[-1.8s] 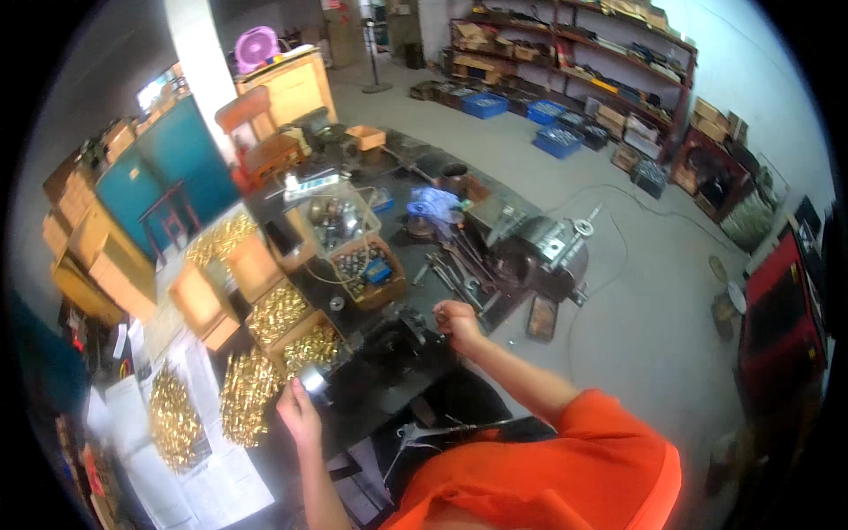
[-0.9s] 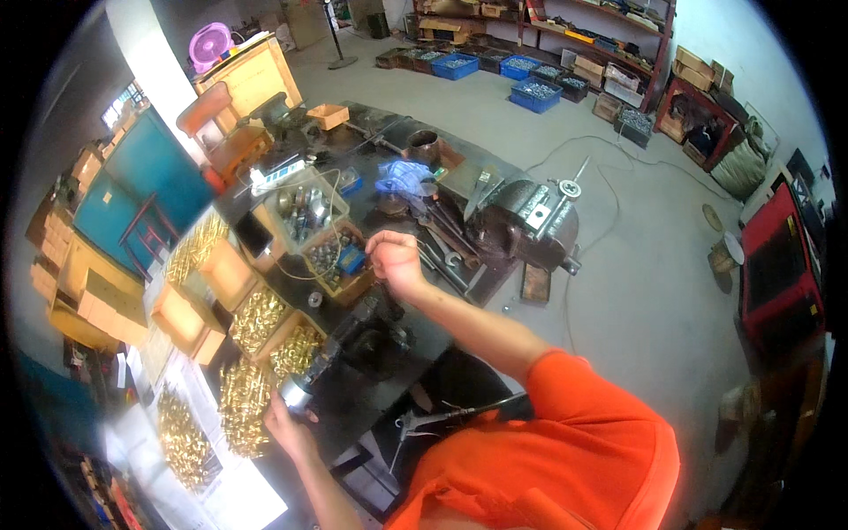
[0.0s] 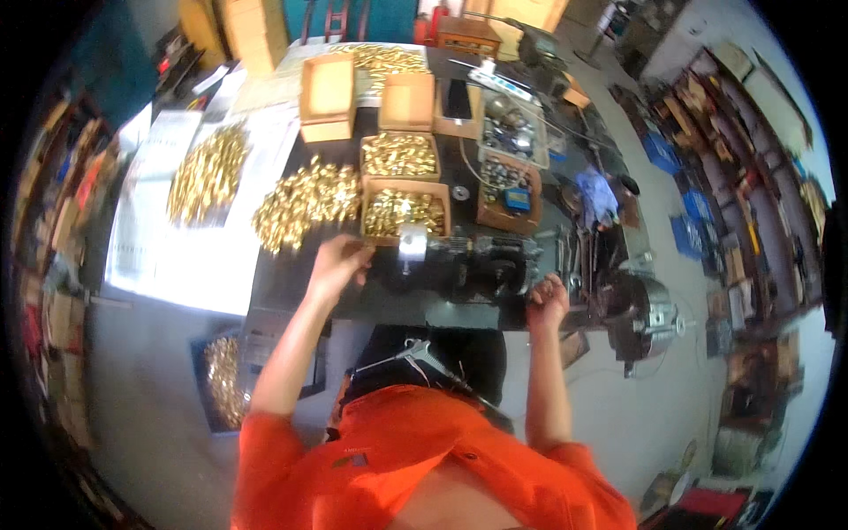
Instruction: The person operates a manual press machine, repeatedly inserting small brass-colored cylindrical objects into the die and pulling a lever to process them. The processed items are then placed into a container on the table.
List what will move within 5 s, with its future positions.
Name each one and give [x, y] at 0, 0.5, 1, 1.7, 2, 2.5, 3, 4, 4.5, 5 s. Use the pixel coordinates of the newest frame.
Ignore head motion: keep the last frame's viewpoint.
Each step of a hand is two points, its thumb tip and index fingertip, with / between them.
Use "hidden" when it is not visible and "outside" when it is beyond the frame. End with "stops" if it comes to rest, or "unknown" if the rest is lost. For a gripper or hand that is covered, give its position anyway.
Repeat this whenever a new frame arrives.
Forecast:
metal crank lever: [533, 289] [546, 288] [545, 282] [544, 282] [548, 280] [557, 283] [561, 235] [556, 278] [562, 245] [548, 268]
small brass fitting: hidden hidden hidden [301, 252] [396, 242] [404, 240] [407, 240] [401, 241] [392, 206] hidden
left hand: [368, 249]/[369, 250] [353, 226]/[352, 218] [305, 240]/[293, 240] [309, 260]/[304, 262] [386, 245]/[390, 239] [402, 243]/[406, 234] [406, 245]/[408, 237] [397, 233]/[401, 236] [396, 211]/[395, 205] [289, 247]/[287, 236]
right hand: [556, 279]/[549, 274] [563, 278]/[556, 273] [562, 275]/[556, 272] [560, 276]/[554, 273] [566, 277]/[558, 273] [577, 272]/[570, 272] [570, 213]/[558, 210] [576, 268]/[568, 269] [590, 227]/[582, 225] [555, 249]/[547, 245]

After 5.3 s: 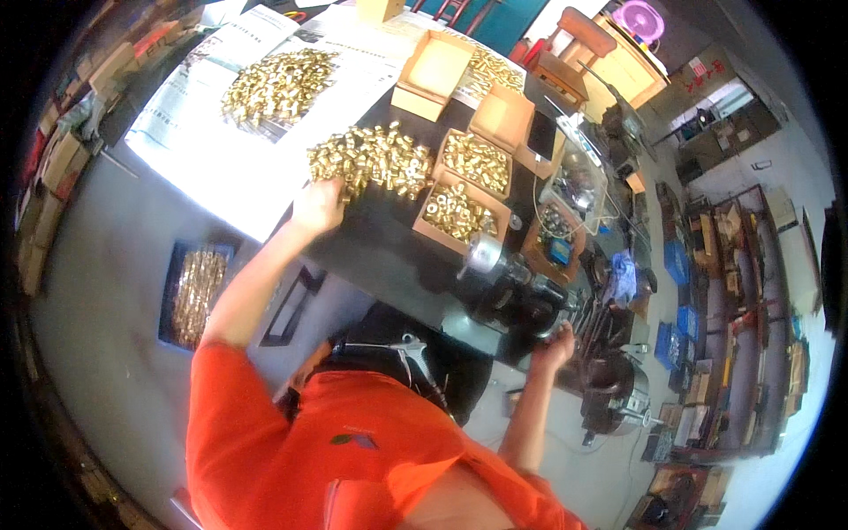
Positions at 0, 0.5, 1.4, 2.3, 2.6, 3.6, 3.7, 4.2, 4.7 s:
metal crank lever: [550, 331] [552, 333] [586, 299] [580, 296] [573, 339] [555, 341] [553, 334] stops
small brass fitting: [343, 193] [439, 240] [468, 245] [467, 245] [470, 243] hidden hidden hidden hidden
small brass fitting: hidden hidden hidden hidden hidden hidden hidden [355, 183] [469, 244]
left hand: [334, 200]/[337, 189] [428, 238]/[432, 234] [465, 249]/[471, 242] [470, 238]/[469, 241] [469, 234]/[466, 242] [371, 199]/[368, 193] [355, 196]/[350, 191] [357, 194]/[351, 187] [466, 242]/[468, 240]
right hand: [568, 323]/[563, 319] [569, 330]/[564, 327] [610, 284]/[602, 277] [592, 276]/[587, 274] [603, 335]/[596, 331] [577, 340]/[572, 337] [570, 329]/[565, 325] stops

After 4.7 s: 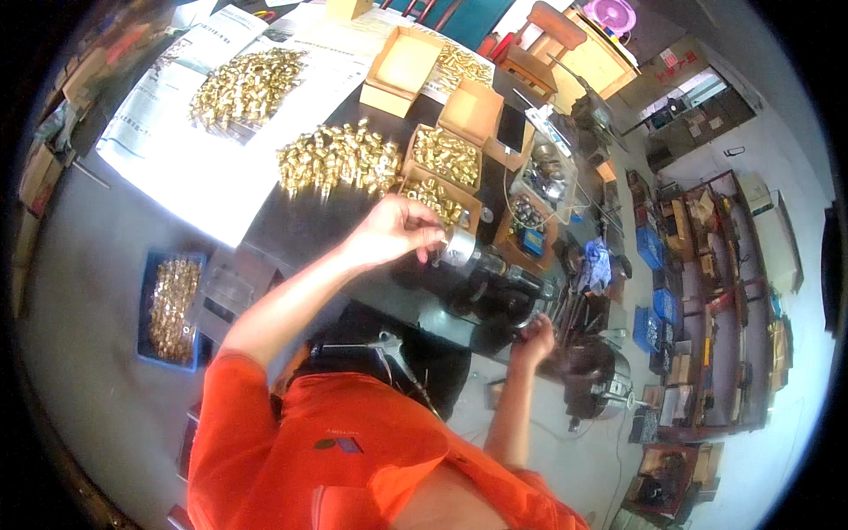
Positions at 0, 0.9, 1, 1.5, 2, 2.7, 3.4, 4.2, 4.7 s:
metal crank lever: [529, 322] [558, 315] [563, 302] [531, 318] [531, 323] [548, 328] [556, 322] [529, 318] [529, 319]
small brass fitting: hidden hidden hidden hidden hidden hidden hidden [318, 190] [313, 208]
left hand: [439, 237]/[442, 235] [441, 242]/[445, 238] [440, 243]/[445, 238] [439, 245]/[442, 237] [442, 238]/[441, 241] [441, 228]/[439, 234] [433, 202]/[434, 191] [320, 199]/[313, 190] [311, 216]/[305, 207]
right hand: [548, 318]/[541, 316] [588, 299]/[582, 295] [590, 281]/[584, 276] [547, 307]/[541, 301] [548, 318]/[542, 315] [579, 327]/[571, 323] [590, 318]/[582, 312] [543, 310]/[537, 306] [543, 314]/[536, 310]

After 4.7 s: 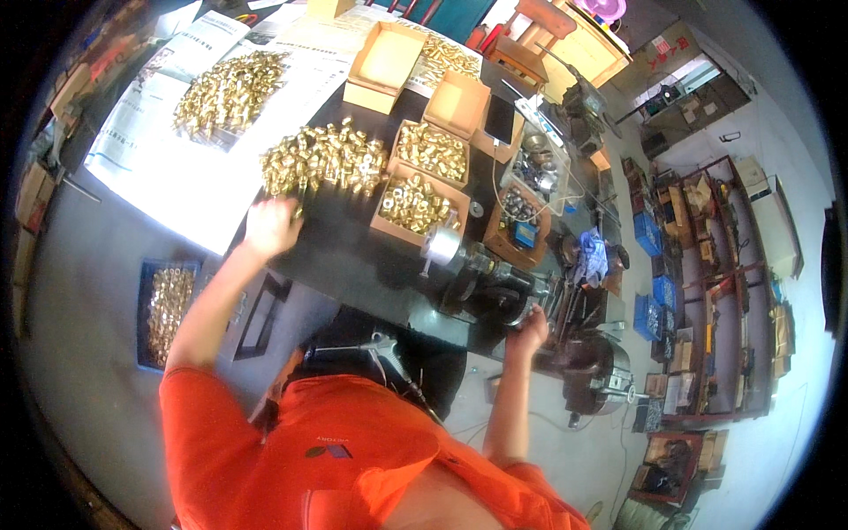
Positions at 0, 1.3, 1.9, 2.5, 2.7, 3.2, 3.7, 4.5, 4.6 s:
metal crank lever: [523, 314] [527, 322] [514, 317] [540, 313] [535, 278] [527, 306] [545, 276] [548, 284] [552, 295]
small brass fitting: [297, 212] [429, 241] [399, 228] [403, 225] [391, 225] [423, 238] [424, 238] [413, 210] hidden
left hand: [295, 220]/[289, 212] [426, 232]/[423, 245] [401, 222]/[403, 229] [400, 235]/[407, 224] [396, 230]/[399, 223] [416, 245]/[421, 233] [425, 234]/[423, 235] [419, 213]/[417, 210] [409, 203]/[406, 192]
right hand: [538, 308]/[530, 305] [547, 318]/[538, 316] [528, 314]/[525, 307] [557, 307]/[553, 300] [562, 263]/[560, 256] [538, 295]/[531, 293] [565, 261]/[558, 256] [573, 262]/[565, 258] [586, 283]/[579, 277]

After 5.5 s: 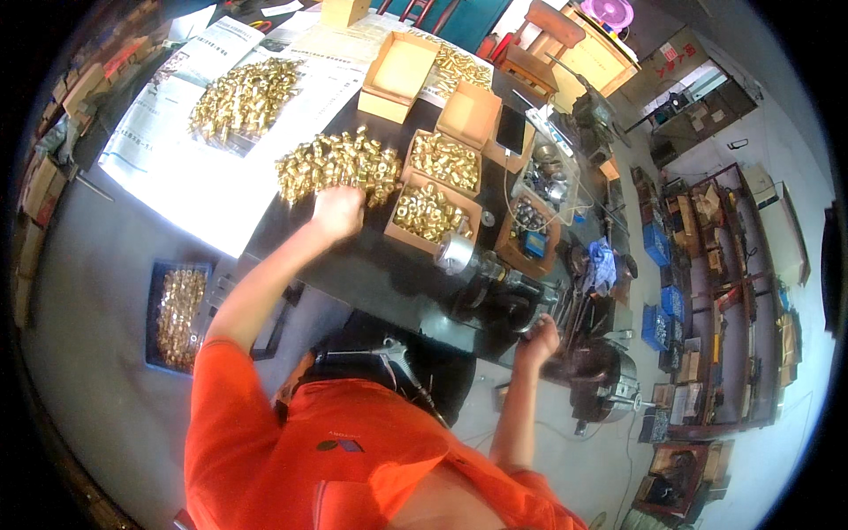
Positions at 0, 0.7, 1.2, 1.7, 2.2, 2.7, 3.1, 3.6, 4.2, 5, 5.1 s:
metal crank lever: [534, 326] [532, 326] [536, 332] [565, 305] [548, 294] [564, 309] [564, 315] [548, 294] [530, 329] stops
small brass fitting: hidden [405, 208] [439, 246] [437, 247] [438, 244] [438, 245] [440, 243] [440, 243] hidden hidden hidden
left hand: [359, 209]/[356, 203] [405, 227]/[409, 214] [437, 246]/[441, 242] [436, 251]/[440, 246] [436, 251]/[442, 243] [436, 250]/[440, 243] [438, 243]/[439, 243] [442, 235]/[439, 241] [433, 205]/[429, 198] [360, 197]/[362, 187] [358, 199]/[359, 189]
right hand: [550, 320]/[542, 314] [550, 321]/[543, 318] [557, 330]/[551, 325] [597, 284]/[590, 280] [554, 280]/[550, 275] [595, 295]/[587, 291] [594, 306]/[590, 299] [556, 281]/[551, 277] [554, 323]/[546, 320] [544, 318]/[538, 315] [542, 318]/[536, 315]

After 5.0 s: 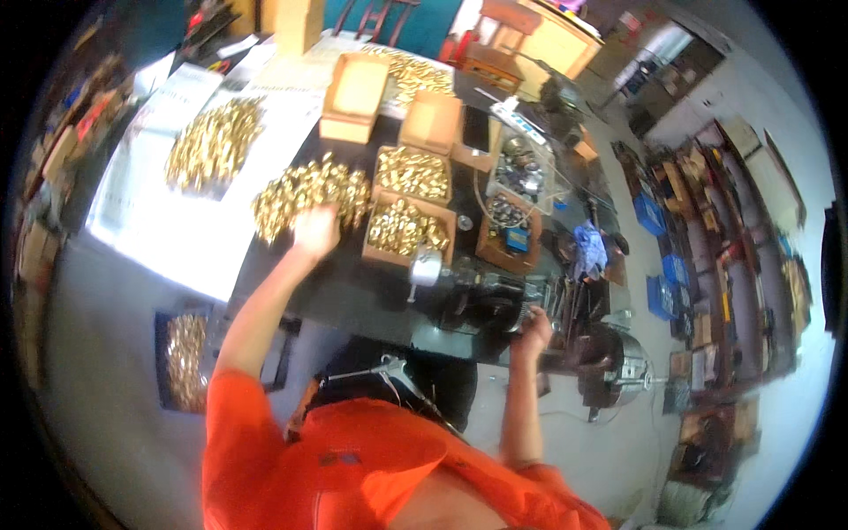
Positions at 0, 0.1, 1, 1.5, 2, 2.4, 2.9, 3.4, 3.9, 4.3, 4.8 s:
metal crank lever: [526, 315] [522, 318] [507, 313] [507, 306] [527, 320] [526, 326] [537, 327] [547, 321] [555, 281] [544, 277] [546, 279]
left hand: [333, 223]/[333, 213] [331, 225]/[330, 215] [329, 224]/[328, 215] [321, 253]/[319, 251] [393, 257]/[398, 252] [405, 263]/[411, 256] [408, 262]/[413, 260] [409, 263]/[414, 260] [409, 261]/[410, 260] [406, 249]/[405, 263] [407, 254]/[398, 264]
right hand: [536, 309]/[530, 307] [534, 310]/[527, 308] [520, 313]/[517, 308] [517, 308]/[514, 302] [541, 312]/[533, 310] [545, 316]/[540, 314] [556, 321]/[549, 318] [569, 311]/[561, 309] [575, 258]/[567, 254] [552, 252]/[546, 250] [564, 252]/[553, 249]

